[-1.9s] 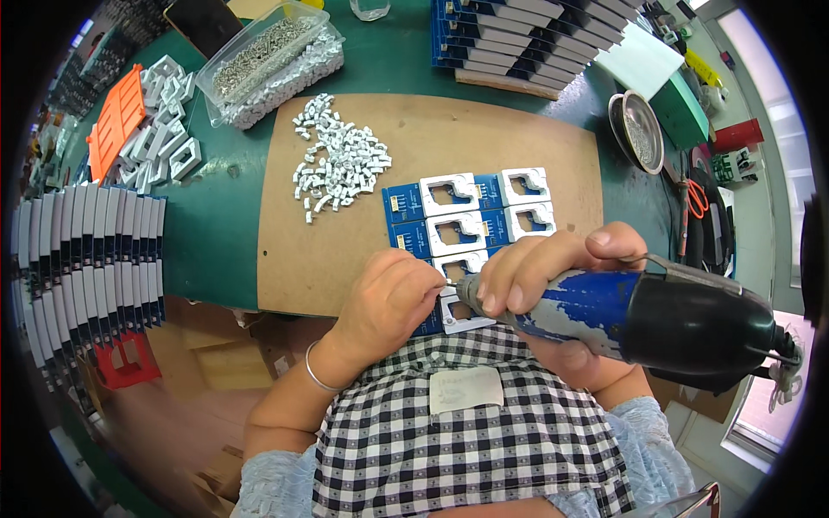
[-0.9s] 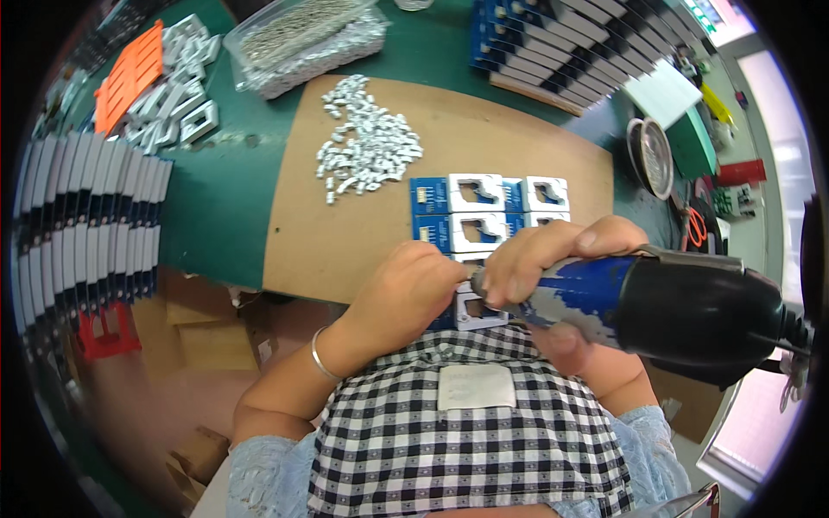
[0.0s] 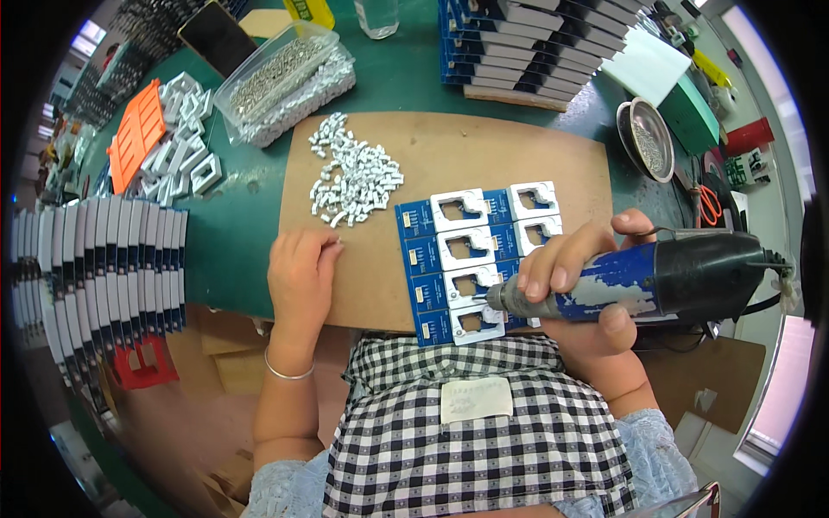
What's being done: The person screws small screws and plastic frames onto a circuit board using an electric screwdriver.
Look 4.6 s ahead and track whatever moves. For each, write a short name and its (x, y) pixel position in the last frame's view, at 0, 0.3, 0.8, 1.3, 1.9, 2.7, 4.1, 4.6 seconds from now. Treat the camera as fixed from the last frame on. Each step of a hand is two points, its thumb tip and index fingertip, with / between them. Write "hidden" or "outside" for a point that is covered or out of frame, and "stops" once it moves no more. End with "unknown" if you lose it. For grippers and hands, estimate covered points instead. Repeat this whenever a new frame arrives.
blue and black electric screwdriver: (648, 281) (658, 280) (661, 270) (621, 239) (602, 237) (575, 235) (619, 143) (614, 142)
small white plastic clip: (339, 241) (440, 263) (446, 256) (453, 261) (454, 263) hidden hidden hidden
left hand: (340, 248)/(334, 240) (427, 272)/(430, 256) (429, 268)/(442, 257) (439, 269)/(448, 251) (443, 268)/(453, 245) (443, 270)/(451, 243) (421, 229)/(428, 218) (433, 228)/(438, 212)
right hand: (617, 332)/(616, 204) (620, 331)/(629, 205) (608, 318)/(628, 196) (558, 330)/(573, 152) (531, 331)/(542, 161) (482, 303)/(504, 176) (579, 171)/(566, 93) (565, 172)/(560, 94)

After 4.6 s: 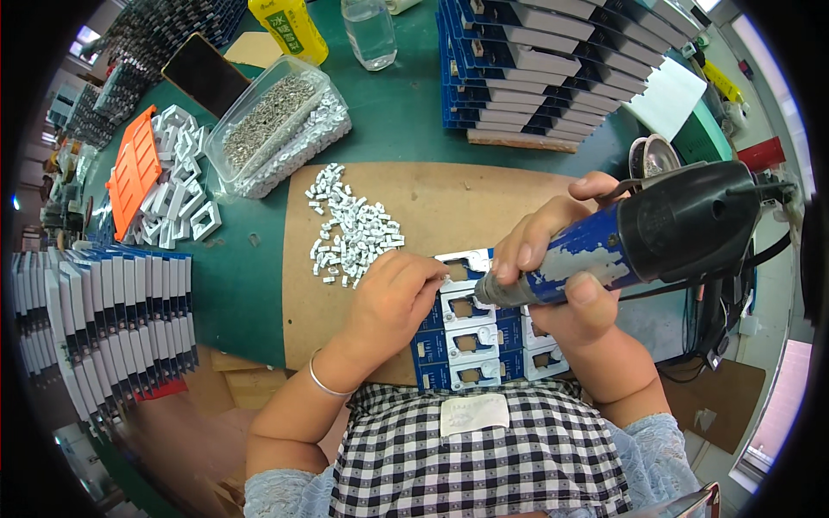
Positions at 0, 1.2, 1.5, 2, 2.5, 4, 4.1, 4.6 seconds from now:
blue and black electric screwdriver: (623, 242) (594, 245) (566, 234) (628, 242) (666, 247) (657, 226) (650, 218) (625, 215)
small white plastic clip: hidden hidden hidden hidden (304, 266) (473, 254) (475, 252) hidden
left hand: (434, 283)/(439, 271) (436, 285)/(444, 261) (438, 285)/(439, 264) (340, 270)/(336, 264) (305, 272)/(302, 265) (462, 260)/(474, 237) (464, 259)/(478, 229) (473, 256)/(484, 220)
right hand: (565, 282)/(571, 170) (459, 313)/(482, 187) (476, 298)/(493, 185) (639, 258)/(621, 161) (643, 274)/(636, 185) (568, 272)/(593, 148) (564, 267)/(580, 146) (523, 261)/(548, 158)

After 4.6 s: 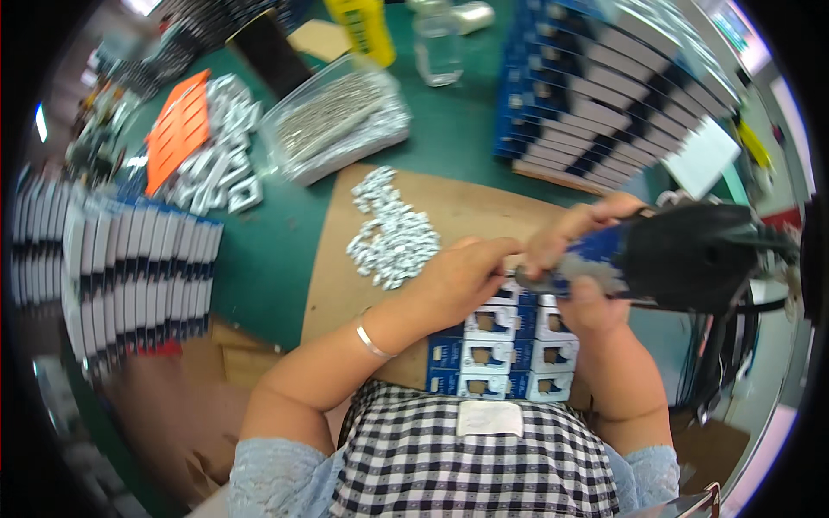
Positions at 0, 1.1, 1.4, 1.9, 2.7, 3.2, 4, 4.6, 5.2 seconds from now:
blue and black electric screwdriver: (644, 258) (671, 258) (679, 266) (676, 264) (670, 265) (670, 265) (645, 282) (660, 252) (661, 268)
left hand: (498, 278)/(514, 246) (347, 214)/(343, 210) (381, 230)/(384, 221) (493, 288)/(503, 283) (494, 290)/(506, 285) (489, 293)/(507, 287) (497, 288)/(514, 266) (453, 238)/(466, 222) (348, 194)/(348, 186)
right hand: (553, 285)/(586, 200) (676, 274)/(659, 200) (678, 283)/(667, 214) (663, 278)/(659, 215) (646, 281)/(647, 217) (642, 278)/(646, 216) (530, 301)/(582, 229) (654, 268)/(650, 192) (638, 286)/(643, 207)

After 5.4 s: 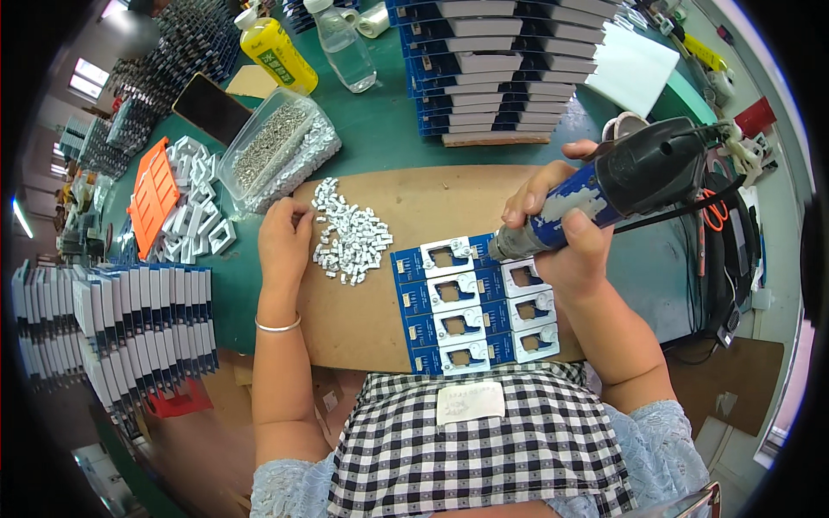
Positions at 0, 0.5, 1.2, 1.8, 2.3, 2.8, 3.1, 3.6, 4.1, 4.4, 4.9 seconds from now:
blue and black electric screwdriver: (604, 190) (612, 198) (613, 216) (594, 237) (542, 235) (599, 198) (610, 210) (637, 224) (624, 227) (619, 272) (603, 273)
small white plastic clip: (312, 211) (459, 274) (466, 276) hidden hidden (467, 287) (467, 287) hidden hidden hidden hidden
small white plastic clip: hidden hidden hidden hidden hidden hidden (332, 212) (469, 287) (477, 287) hidden hidden
left hand: (307, 215)/(302, 212) (442, 279)/(448, 268) (454, 286)/(456, 277) (457, 285)/(453, 275) (470, 280)/(462, 274) (323, 209)/(319, 205) (328, 218)/(325, 211) (454, 286)/(455, 279) (468, 292)/(468, 284) stops
right hand: (567, 217)/(569, 141) (573, 221)/(577, 148) (572, 254)/(565, 161) (496, 289)/(512, 179) (476, 298)/(486, 200) (602, 216)/(567, 129) (609, 230)/(579, 149) (612, 254)/(597, 164) (585, 268)/(576, 171) (526, 308)/(545, 194) (499, 319)/(507, 209)

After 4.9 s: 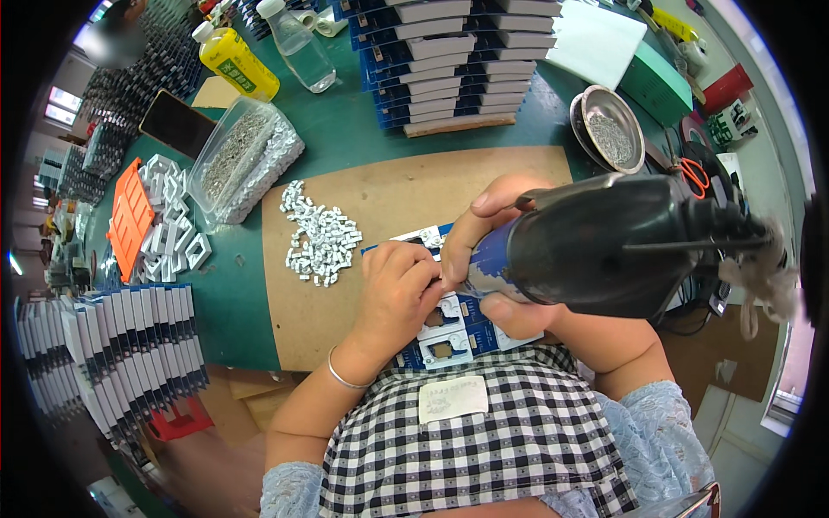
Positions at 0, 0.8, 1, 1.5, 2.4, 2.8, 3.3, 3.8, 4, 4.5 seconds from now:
blue and black electric screwdriver: (576, 251) (538, 189) (585, 186) (581, 197) (610, 233) (605, 238) (598, 260) (576, 300) (571, 328) (514, 318)
small white plastic clip: hidden hidden hidden (288, 222) (452, 306) (454, 305) (455, 303) hidden hidden hidden
left hand: (439, 283)/(438, 272) (448, 279)/(444, 266) (307, 212)/(302, 205) (289, 227)/(288, 220) (436, 311)/(440, 304) (438, 315)/(445, 303) (443, 311)/(447, 299) (441, 310)/(440, 302) (442, 307)/(438, 301) (451, 308)/(445, 301)
right hand: (469, 309)/(464, 192) (526, 229)/(498, 136) (607, 202)/(554, 118) (589, 222)/(541, 132) (594, 271)/(559, 173) (583, 284)/(551, 179) (563, 315)/(541, 184) (499, 369)/(501, 238) (466, 368)/(481, 269) (438, 373)/(450, 276)

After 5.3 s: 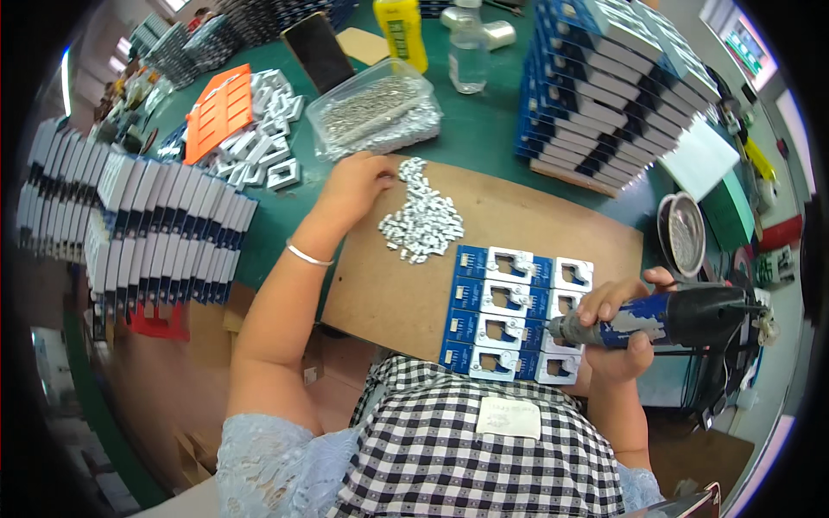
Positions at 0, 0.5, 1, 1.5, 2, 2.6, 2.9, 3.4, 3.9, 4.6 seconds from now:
blue and black electric screwdriver: (661, 320) (680, 330) (679, 336) (662, 355) (653, 346) (650, 352) (648, 360) (632, 333) (660, 318) (669, 350)
small white plastic clip: hidden hidden hidden hidden hidden hidden hidden hidden (381, 226) (503, 354)
left hand: (385, 182)/(384, 173) (478, 316)/(493, 311) (500, 335)/(508, 329) stops
right hand: (640, 339)/(649, 262) (664, 352)/(666, 271) (661, 361)/(664, 277) (620, 396)/(641, 293) (600, 383)/(629, 291) (593, 389)/(623, 295) (558, 383)/(603, 304) (575, 366)/(601, 279) (674, 335)/(669, 258) (670, 373)/(667, 287)

